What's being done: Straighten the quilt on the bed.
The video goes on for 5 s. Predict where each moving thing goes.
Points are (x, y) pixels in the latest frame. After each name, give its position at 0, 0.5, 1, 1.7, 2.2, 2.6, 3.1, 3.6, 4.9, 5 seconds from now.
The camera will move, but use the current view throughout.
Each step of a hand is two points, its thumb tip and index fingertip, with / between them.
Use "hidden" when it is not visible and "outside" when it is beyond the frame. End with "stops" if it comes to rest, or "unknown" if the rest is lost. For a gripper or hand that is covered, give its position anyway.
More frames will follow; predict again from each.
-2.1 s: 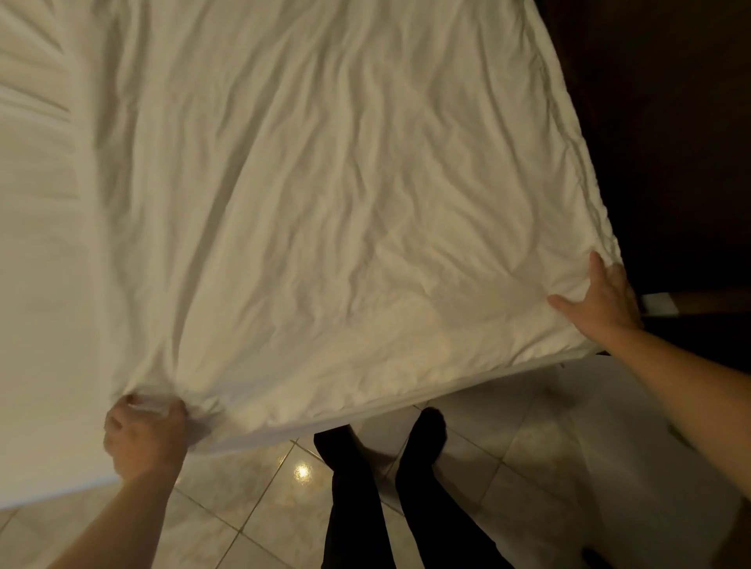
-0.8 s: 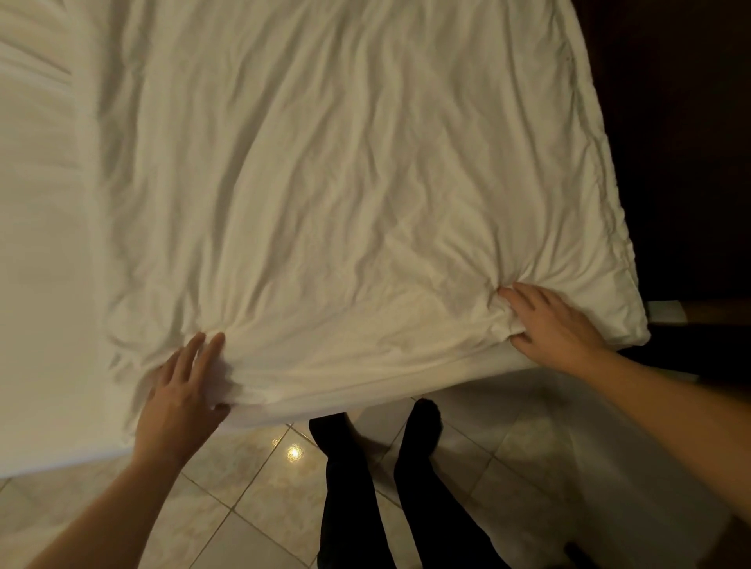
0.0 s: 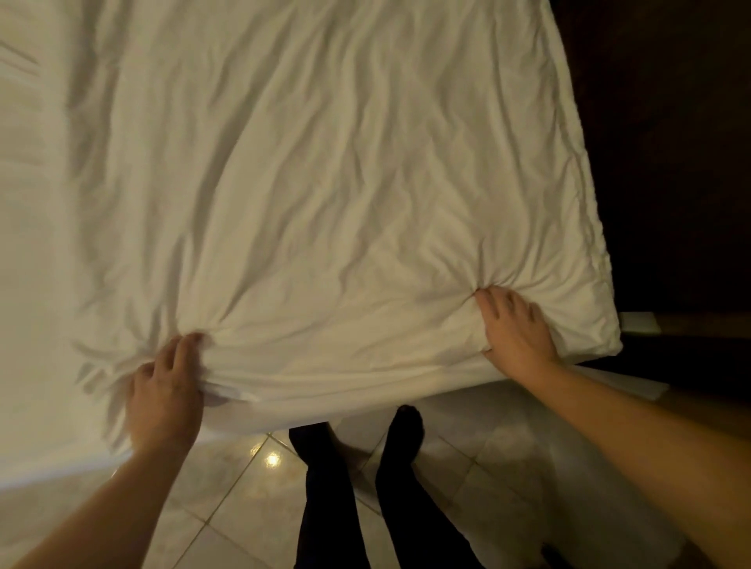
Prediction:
white quilt: (329, 152) (324, 153) (327, 146) (326, 122) (327, 283) (385, 204) (306, 45) outside outside outside
left hand: (204, 397)/(199, 348) (186, 386)/(187, 348) (158, 391)/(179, 351) outside/(86, 566) outside outside outside outside (158, 12)/outside (170, 15)/outside
right hand: (492, 358)/(484, 300) (497, 325)/(499, 302) (519, 327)/(494, 301) (644, 474)/(585, 406) outside/(633, 551) outside/(714, 479) outside/(741, 235) outside/(564, 5) outside outside

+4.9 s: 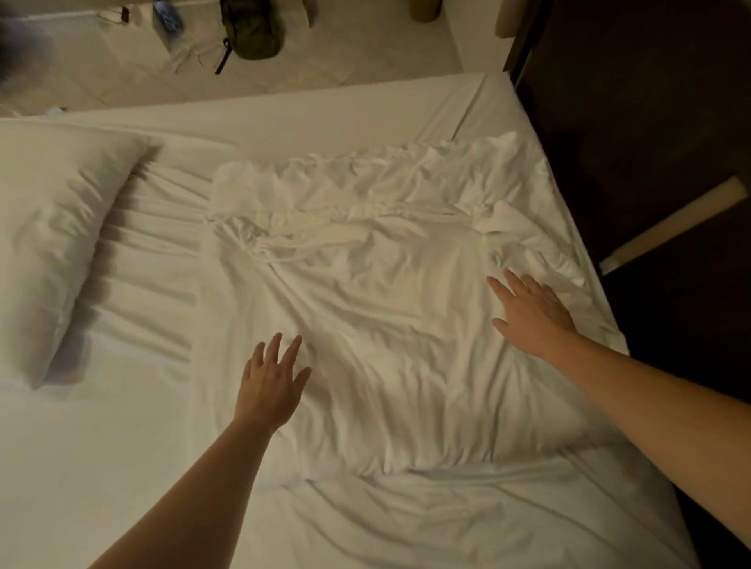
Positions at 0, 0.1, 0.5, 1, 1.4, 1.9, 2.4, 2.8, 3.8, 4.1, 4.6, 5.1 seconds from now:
white quilt: (397, 311) (397, 311) (394, 300) (393, 295) (389, 302) (394, 306) (392, 318) (392, 320) (416, 451) (441, 534) outside (434, 568)
left hand: (307, 370)/(294, 338) (313, 366)/(301, 333) (343, 346)/(326, 320) (347, 348)/(328, 324) (347, 348)/(327, 323) (347, 422)/(329, 384) (288, 483)/(295, 428) (256, 473)/(277, 424) outside outside outside outside
right hand: (493, 316)/(494, 274) (494, 311)/(494, 270) (490, 269)/(486, 236) (542, 235)/(546, 199) (501, 302)/(518, 283) (484, 433)/(492, 384) (546, 459)/(533, 404) (558, 436)/(545, 393) outside/(610, 561) outside outside outside

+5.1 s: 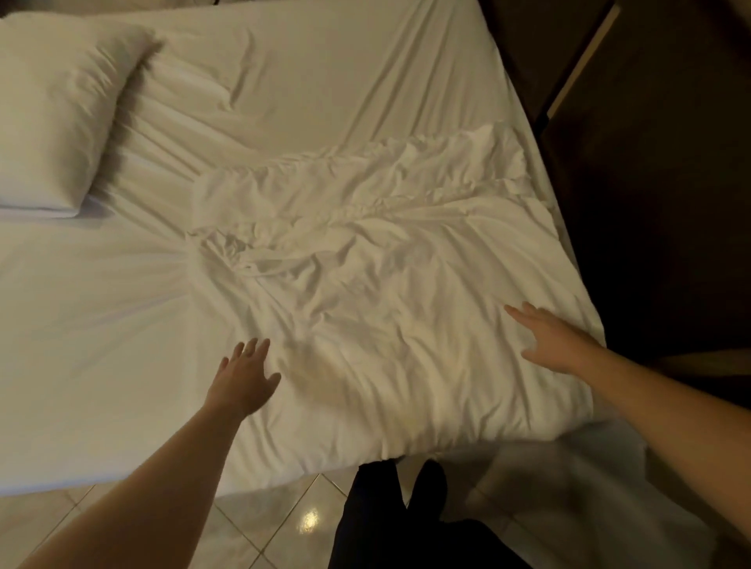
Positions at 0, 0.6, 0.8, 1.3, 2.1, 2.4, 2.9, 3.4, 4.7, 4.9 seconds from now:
white quilt: (385, 299) (377, 277) (377, 273) (376, 270) (374, 256) (368, 257) (373, 259) (373, 270) (361, 206) (365, 220)
left hand: (278, 372)/(264, 336) (255, 275)/(244, 246) (263, 265)/(250, 247) (235, 267)/(238, 240) (237, 229)/(219, 224) (214, 245)/(209, 241) (185, 236)/(183, 230) (184, 248)/(196, 231) (250, 164)/(242, 152) (265, 190)/(255, 178)
right hand: (523, 352)/(510, 305) (474, 231)/(467, 219) (479, 215)/(472, 193) (491, 209)/(491, 202) (486, 197)/(488, 184) (491, 205)/(494, 202) (520, 183)/(514, 187) (523, 201)/(511, 199) (440, 118)/(446, 90) (438, 149)/(449, 130)

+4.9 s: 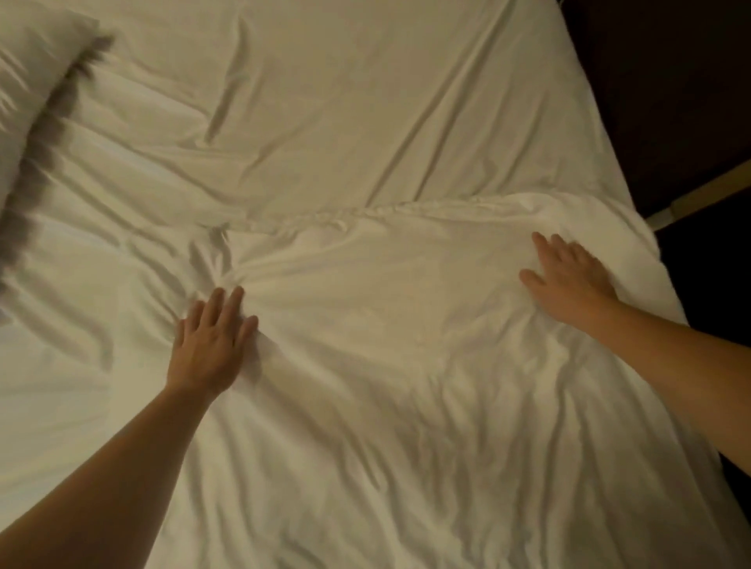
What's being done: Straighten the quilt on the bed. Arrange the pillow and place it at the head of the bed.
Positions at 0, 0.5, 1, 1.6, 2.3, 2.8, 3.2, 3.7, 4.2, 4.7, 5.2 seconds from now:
white quilt: (405, 381) (401, 375) (404, 379) (417, 413) (383, 413) (389, 421) (390, 431) (347, 436) (121, 432) (150, 429) (166, 416)
left hand: (249, 319)/(235, 290) (260, 321)/(241, 292) (255, 330)/(233, 301) (145, 399)/(133, 371) (131, 367)/(109, 346) (142, 351)/(137, 349) (131, 356)/(126, 349) outside outside outside outside
right hand: (524, 271)/(541, 237) (528, 273)/(544, 245) (514, 292)/(530, 267) (406, 427)/(428, 379) (148, 564)/(185, 506) outside/(145, 547) outside/(132, 565) outside outside outside outside

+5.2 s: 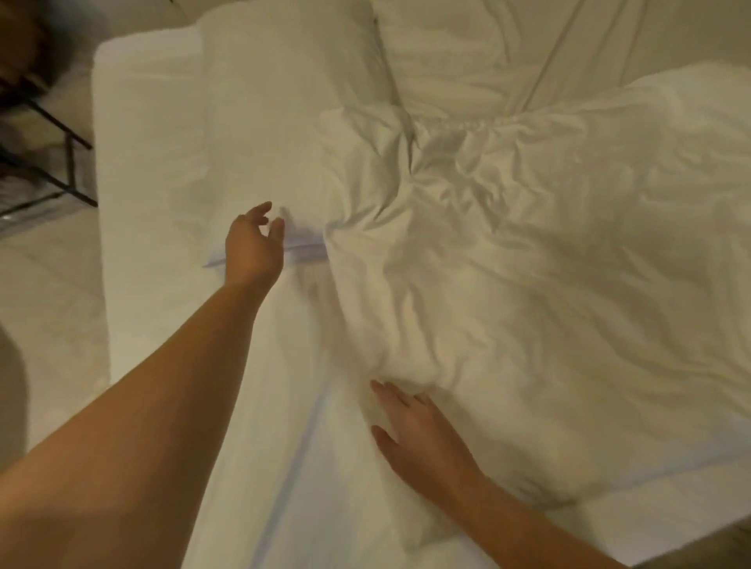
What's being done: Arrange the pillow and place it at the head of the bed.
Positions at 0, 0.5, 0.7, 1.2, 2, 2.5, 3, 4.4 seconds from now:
white pillow: (293, 111) (293, 111) (273, 135) (245, 140) (196, 357) (207, 354) (222, 332) hidden
left hand: (277, 219)/(267, 205) (224, 210)/(190, 219) (230, 216)/(201, 228) (191, 230)/(185, 239) (120, 550)/(108, 533) (95, 418)/(65, 404) (146, 333)/(122, 327) outside
right hand: (376, 425)/(373, 377) (301, 245)/(285, 204) (296, 239)/(278, 183) (296, 234)/(267, 213) (277, 540)/(212, 515) (257, 371)/(276, 317) (265, 306)/(314, 266) (140, 532)/(340, 289)

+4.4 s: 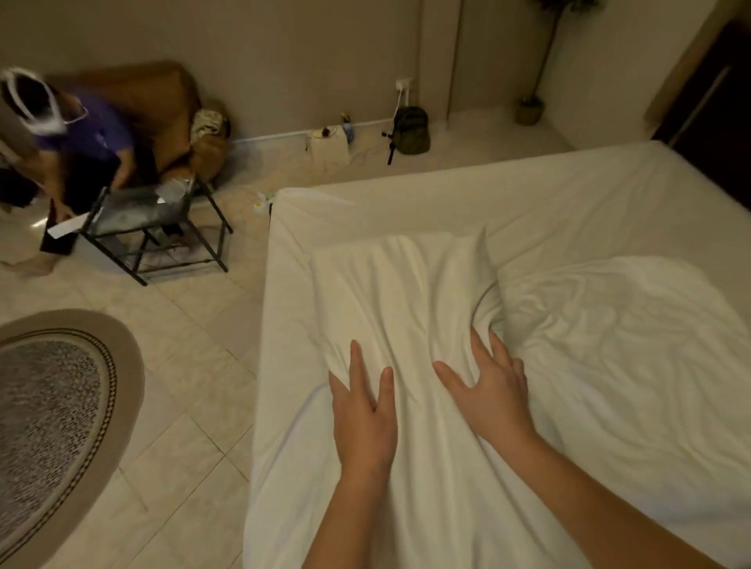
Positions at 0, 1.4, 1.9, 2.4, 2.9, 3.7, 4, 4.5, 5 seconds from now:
white quilt: (628, 381) (628, 381) (628, 381) (628, 381) (628, 381) (628, 381) (628, 381) (628, 381) (579, 373)
white pillow: (422, 393) outside outside outside outside outside outside hidden hidden
left hand: (391, 371)/(358, 341) outside outside outside outside (740, 304)/(705, 288) (623, 336)/(590, 329) (477, 332)/(455, 335) (442, 307)/(419, 319)
right hand: (439, 363)/(475, 326) outside outside outside outside outside (739, 328)/(729, 304) (597, 352)/(588, 327) (493, 375)/(505, 348)

